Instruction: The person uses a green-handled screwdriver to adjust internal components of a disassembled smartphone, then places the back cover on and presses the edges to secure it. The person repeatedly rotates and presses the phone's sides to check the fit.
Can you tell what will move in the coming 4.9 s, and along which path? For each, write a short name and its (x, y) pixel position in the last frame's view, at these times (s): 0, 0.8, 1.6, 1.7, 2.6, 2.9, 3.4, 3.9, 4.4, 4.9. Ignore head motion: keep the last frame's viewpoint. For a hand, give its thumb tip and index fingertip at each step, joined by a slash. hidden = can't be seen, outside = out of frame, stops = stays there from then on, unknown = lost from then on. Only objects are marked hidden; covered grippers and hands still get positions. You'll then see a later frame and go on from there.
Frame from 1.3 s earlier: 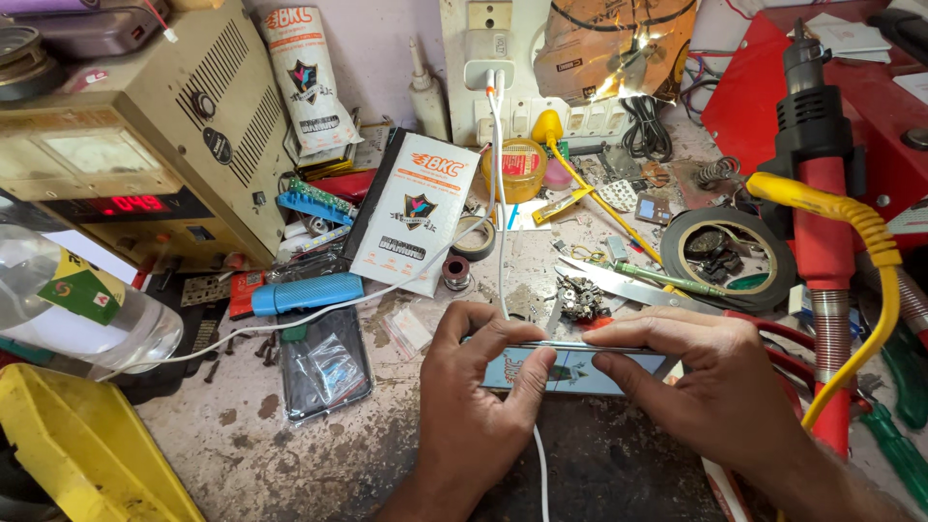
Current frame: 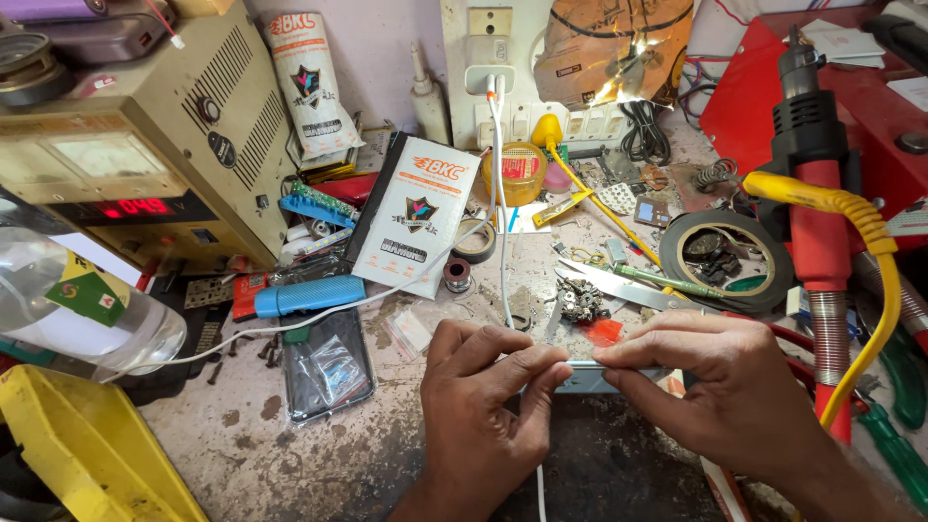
light blue smartphone: (583, 377) (584, 378) (579, 381) (582, 384) (555, 388) (554, 385) (555, 389) (555, 381) stops
left hand: (562, 368)/(559, 347) (547, 366)/(554, 339) (529, 373)/(529, 354) (535, 376)/(536, 355) (544, 395)/(523, 336) (552, 399)/(530, 336) (557, 403)/(537, 344) (544, 380)/(531, 355) (541, 380)/(538, 374) (547, 379)/(544, 370)
right hand: (619, 381)/(606, 360) (617, 381)/(615, 364) (605, 385)/(603, 363) (598, 387)/(597, 362) (591, 410)/(587, 379) (585, 410)/(582, 375) (582, 409)/(583, 381) (591, 404)/(591, 375) (589, 405)/(589, 379) (571, 398)/(576, 377)

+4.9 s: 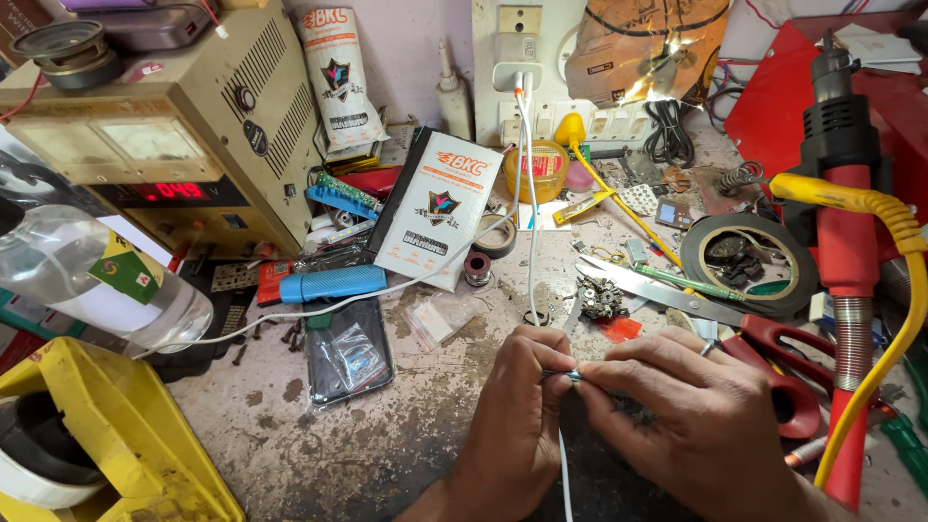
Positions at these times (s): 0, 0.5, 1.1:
light blue smartphone: (573, 377) (585, 376) (618, 382)
left hand: (564, 375)/(561, 365) (572, 380)/(570, 364) (605, 391)/(610, 359)
right hand: (588, 394)/(594, 373) (608, 403)/(611, 374) (641, 400)/(645, 372)

